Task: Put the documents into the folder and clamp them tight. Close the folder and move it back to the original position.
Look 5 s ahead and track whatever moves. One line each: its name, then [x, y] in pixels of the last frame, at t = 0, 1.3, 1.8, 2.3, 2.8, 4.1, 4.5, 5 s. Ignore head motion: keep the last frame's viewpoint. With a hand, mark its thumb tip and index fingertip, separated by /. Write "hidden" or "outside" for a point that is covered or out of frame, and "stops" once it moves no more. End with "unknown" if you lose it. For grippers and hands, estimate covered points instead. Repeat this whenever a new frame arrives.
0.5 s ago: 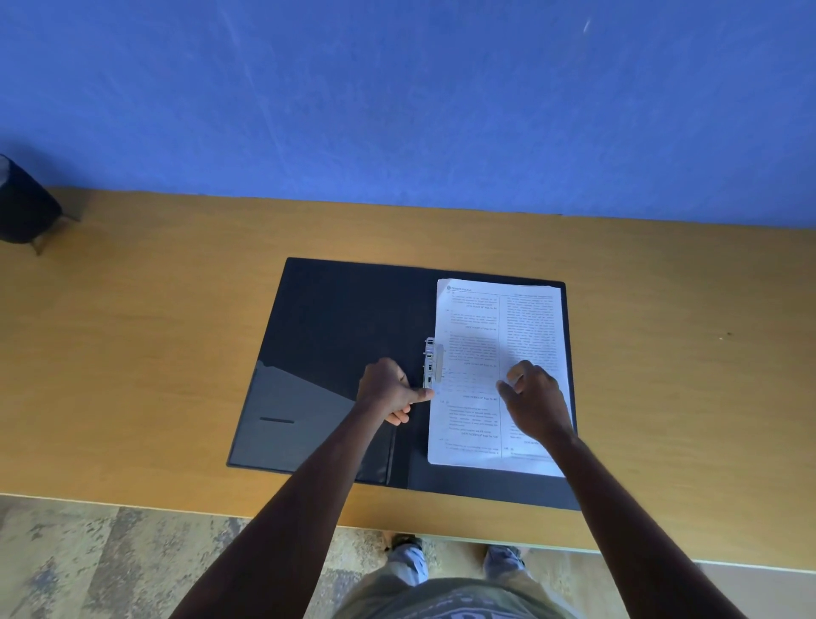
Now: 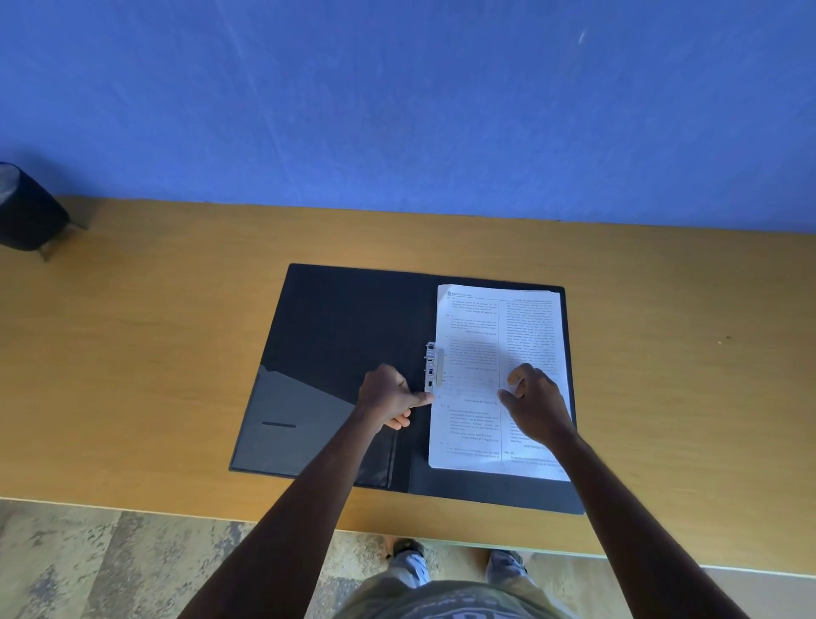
black folder with white spine label: [412, 385] [408, 380] [515, 390] [505, 392] [498, 392] [506, 365] [515, 350] [457, 355]
left hand: [433, 401]/[409, 409] [234, 396]/[239, 403] [535, 393]/[506, 362] [601, 428]/[574, 384] [538, 392]/[518, 379] [442, 346]/[440, 348] [439, 335]/[441, 333] [377, 336]/[374, 330]
right hand: [501, 391]/[510, 379] [528, 410]/[548, 378] [534, 406]/[551, 373] [603, 385]/[589, 388] [574, 392]/[581, 389] [578, 377]/[565, 389] [595, 356]/[578, 358] [527, 351]/[522, 348]

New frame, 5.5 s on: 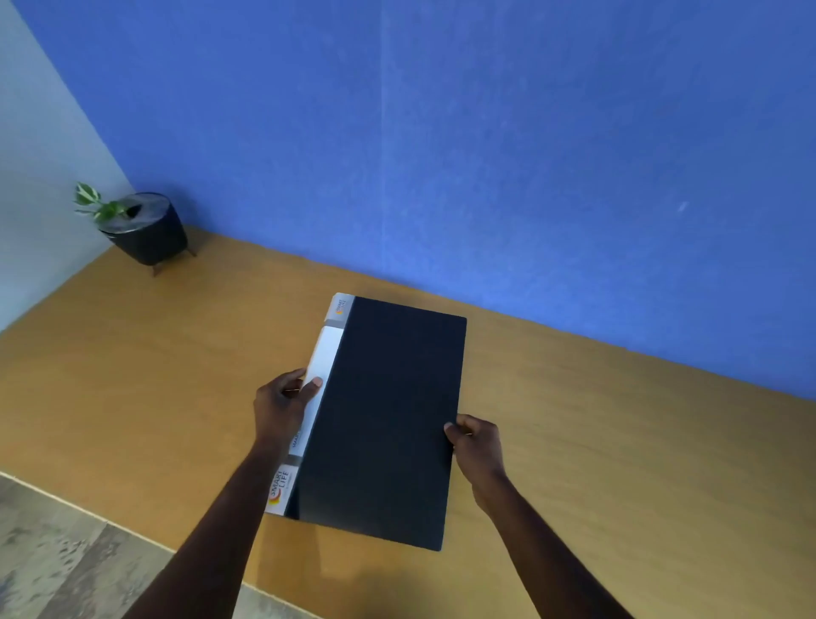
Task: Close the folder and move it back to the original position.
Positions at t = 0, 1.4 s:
black folder with white spine label: [376, 415] [347, 365]
left hand: [318, 381]/[306, 372] [294, 341]/[283, 325]
right hand: [450, 423]/[438, 425] [401, 380]/[419, 374]

